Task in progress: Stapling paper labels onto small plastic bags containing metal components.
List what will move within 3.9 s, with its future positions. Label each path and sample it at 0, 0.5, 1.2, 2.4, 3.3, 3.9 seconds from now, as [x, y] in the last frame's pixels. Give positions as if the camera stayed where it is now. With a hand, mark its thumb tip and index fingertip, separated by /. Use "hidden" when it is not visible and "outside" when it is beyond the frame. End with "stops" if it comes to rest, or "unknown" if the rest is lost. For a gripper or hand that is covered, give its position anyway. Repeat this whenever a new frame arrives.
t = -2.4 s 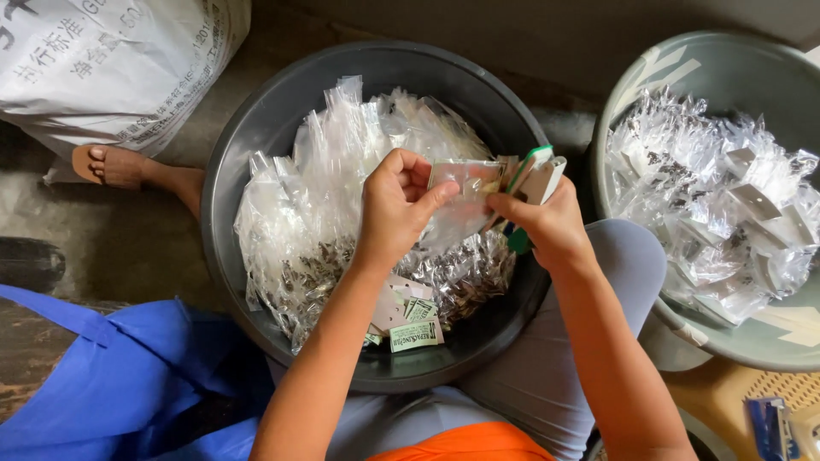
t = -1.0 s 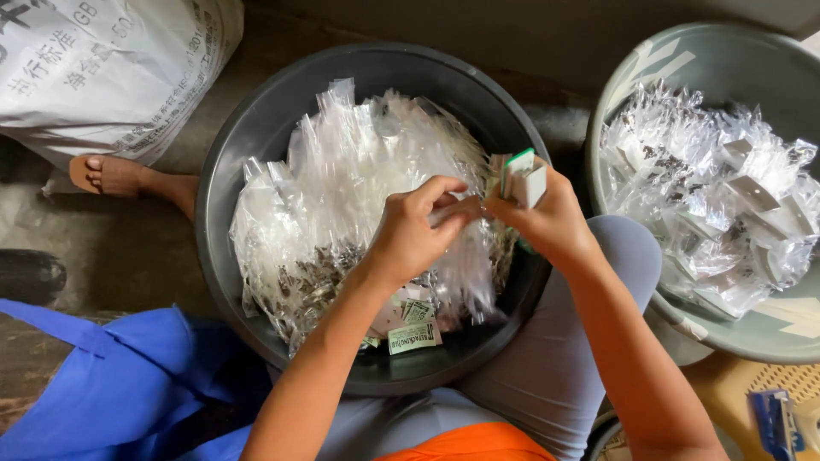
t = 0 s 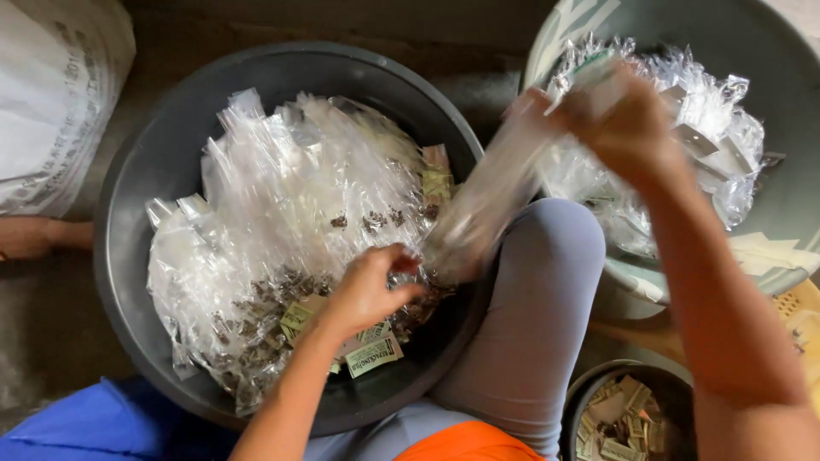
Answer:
green and white stapler: [594, 79] [586, 94] [576, 111] [468, 176] [411, 229] [452, 181]
bunch of small clear bags with paper label: hidden hidden [301, 306] [413, 176] [327, 270] [349, 256]
left hand: [426, 296]/[416, 268] [279, 319]/[275, 290] [282, 333]/[276, 333] [306, 201]/[298, 208] [308, 284]/[277, 264] [352, 245]/[333, 237]

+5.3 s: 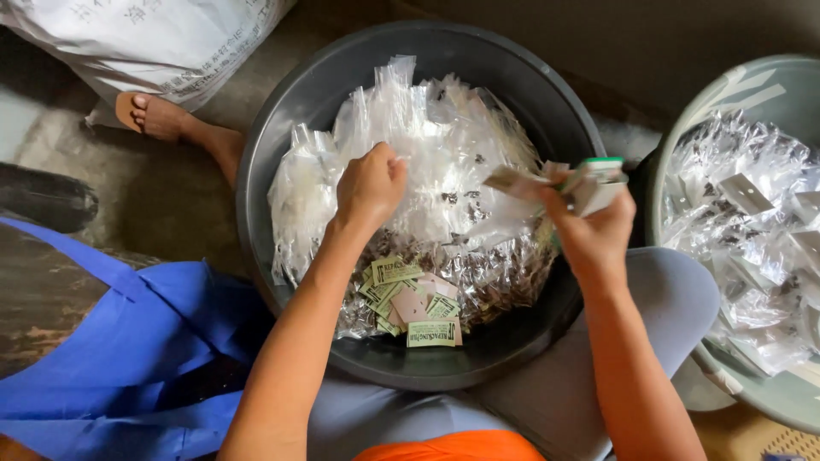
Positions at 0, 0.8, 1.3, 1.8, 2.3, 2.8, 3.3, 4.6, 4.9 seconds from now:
green and white stapler: [593, 184] [595, 190] [599, 188] [527, 178] [585, 206] [605, 206] [513, 199] [565, 162] [537, 157]
bunch of small clear bags with paper label: [512, 199] [493, 217] [487, 207] [486, 239] [509, 219] [527, 208] [465, 206] [486, 222] [476, 226]
left hand: [397, 162]/[390, 170] [491, 224]/[491, 196] [477, 198]/[476, 197] [495, 239]/[490, 237] [499, 203]/[493, 188] [402, 166]/[392, 169] [458, 206]/[456, 188] [488, 210]/[489, 196] [491, 224]/[479, 200]
right hand: [536, 187]/[558, 174] [534, 203]/[553, 184] [532, 175]/[566, 180] [502, 159]/[514, 196] [539, 225]/[556, 202] [558, 208]/[580, 197] [474, 209]/[490, 197] [594, 135]/[577, 155] [523, 120]/[522, 158]

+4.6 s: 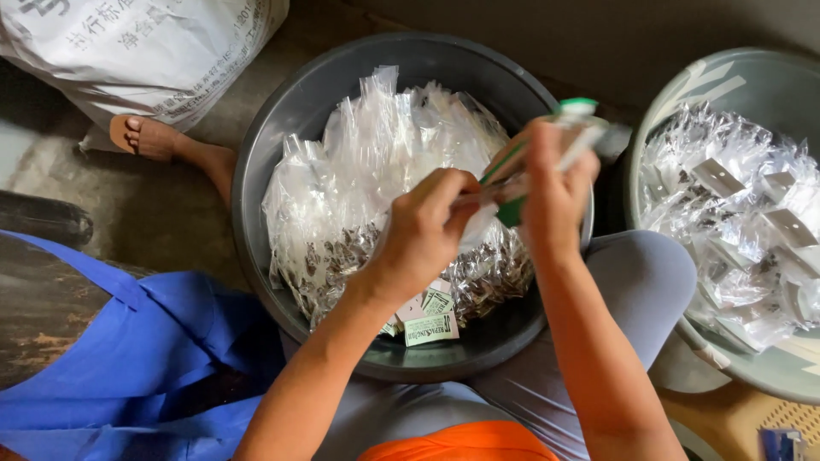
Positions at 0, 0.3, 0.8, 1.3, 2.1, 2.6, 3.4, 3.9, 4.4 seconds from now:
green and white stapler: [545, 151] [520, 150] [524, 155] [529, 177] [521, 198] [508, 204] [536, 191] [579, 188] hidden
bunch of small clear bags with paper label: [477, 211] [468, 217] [476, 218] [471, 212] [457, 196] [457, 212] [482, 224] [525, 241] hidden
left hand: [478, 201]/[478, 186] [482, 215]/[470, 192] [482, 210]/[462, 205] [478, 212]/[461, 207] [489, 234]/[429, 160] [432, 200]/[429, 209] [487, 228]/[504, 179] [512, 274]/[507, 258] [401, 274]/[406, 253]
right hand: [568, 124]/[556, 144] [504, 117]/[506, 153] [522, 128]/[516, 157] [536, 143]/[515, 165] [482, 209]/[498, 201] [491, 212]/[505, 196] [508, 217]/[523, 195] [557, 208]/[577, 188] unknown

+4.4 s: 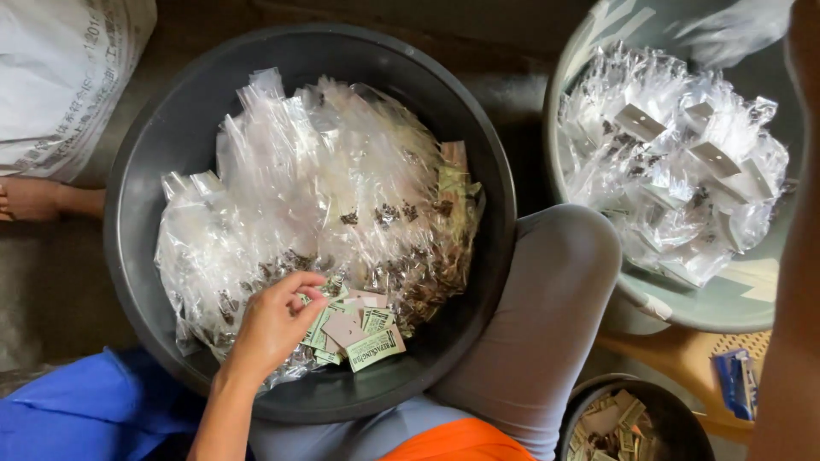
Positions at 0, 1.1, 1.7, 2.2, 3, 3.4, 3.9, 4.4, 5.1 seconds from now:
green and white stapler: hidden [529, 181] [443, 215] [459, 205] [452, 239] [457, 244] [470, 200] [413, 200] [475, 198]
bunch of small clear bags with paper label: hidden [305, 293] [392, 212] [386, 203] [324, 255] [336, 290] [353, 268] [373, 259] [402, 227]
left hand: [325, 308]/[328, 283] [294, 309]/[291, 305] [271, 220]/[254, 215] [236, 199]/[240, 210] [331, 321]/[266, 272] [341, 313]/[338, 302] [356, 263]/[346, 259] [384, 256]/[369, 246] [248, 196]/[242, 204]

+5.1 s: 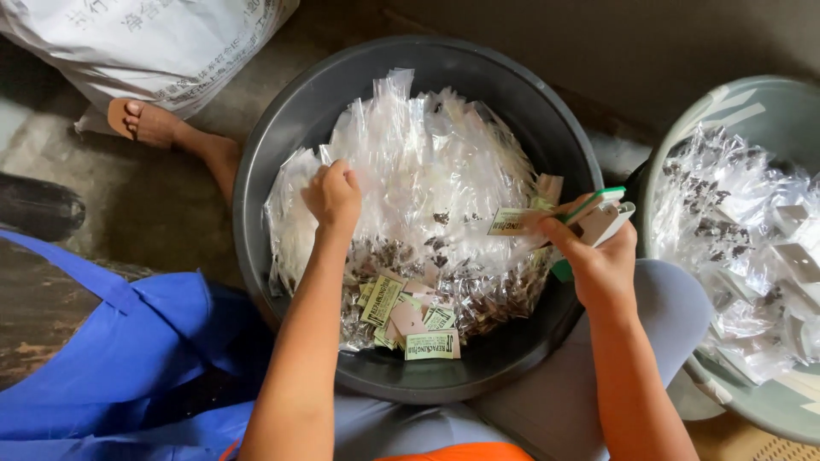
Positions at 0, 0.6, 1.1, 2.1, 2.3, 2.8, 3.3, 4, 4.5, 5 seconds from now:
green and white stapler: [594, 220] [527, 197] [607, 215] [564, 199] [565, 199] [594, 221] [517, 222] [579, 228] [567, 216] [528, 175]
bunch of small clear bags with paper label: [512, 230] [455, 211] [493, 239] [479, 235] [487, 217] [516, 216] [449, 221] [496, 254] [453, 245] [468, 246]
left hand: [354, 174]/[346, 179] [465, 250]/[438, 234] [480, 249]/[491, 244] [468, 226]/[463, 217] [467, 215]/[462, 203] [348, 188]/[339, 190] [415, 181]/[404, 180] [509, 289]/[521, 251] [486, 251]/[462, 207] [488, 247]/[474, 229]
right hand: [544, 219]/[564, 216] [483, 203]/[513, 191] [535, 226]/[564, 208] [555, 170]/[545, 181] [525, 202]/[543, 194] [547, 224]/[571, 211] [484, 228]/[508, 213] [527, 249]/[555, 218] [502, 226]/[537, 212] [507, 144]/[511, 186]

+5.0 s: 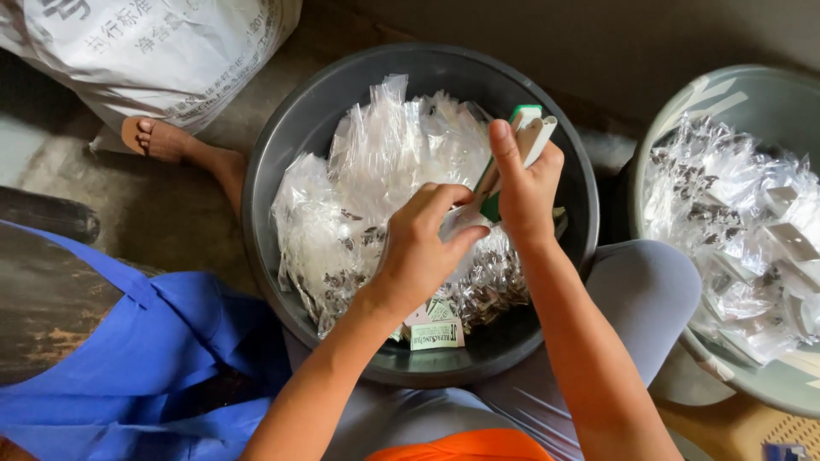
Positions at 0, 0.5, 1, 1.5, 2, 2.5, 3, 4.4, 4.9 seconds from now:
green and white stapler: [516, 151] [507, 154] [550, 198] [548, 200] [516, 211] [548, 198] [570, 191] [555, 211] [795, 136]
bunch of small clear bags with paper label: [464, 220] [474, 229] [466, 231] [470, 192] [461, 214] [476, 237] [487, 222] [496, 239] [633, 212]
left hand: [483, 221]/[469, 202] [483, 219]/[469, 210] [464, 206]/[453, 199] [486, 216]/[443, 174] [457, 214]/[437, 197] [486, 225]/[489, 198] [503, 214]/[485, 178] [513, 245]/[507, 166] [490, 299]/[497, 270]
right hand: [495, 122]/[502, 163] [488, 128]/[498, 165] [553, 173]/[551, 185] [500, 208]/[518, 200] [494, 214]/[512, 202] [506, 217]/[520, 207] [526, 207]/[536, 201] [537, 226]/[550, 208] [745, 160]/[775, 144]

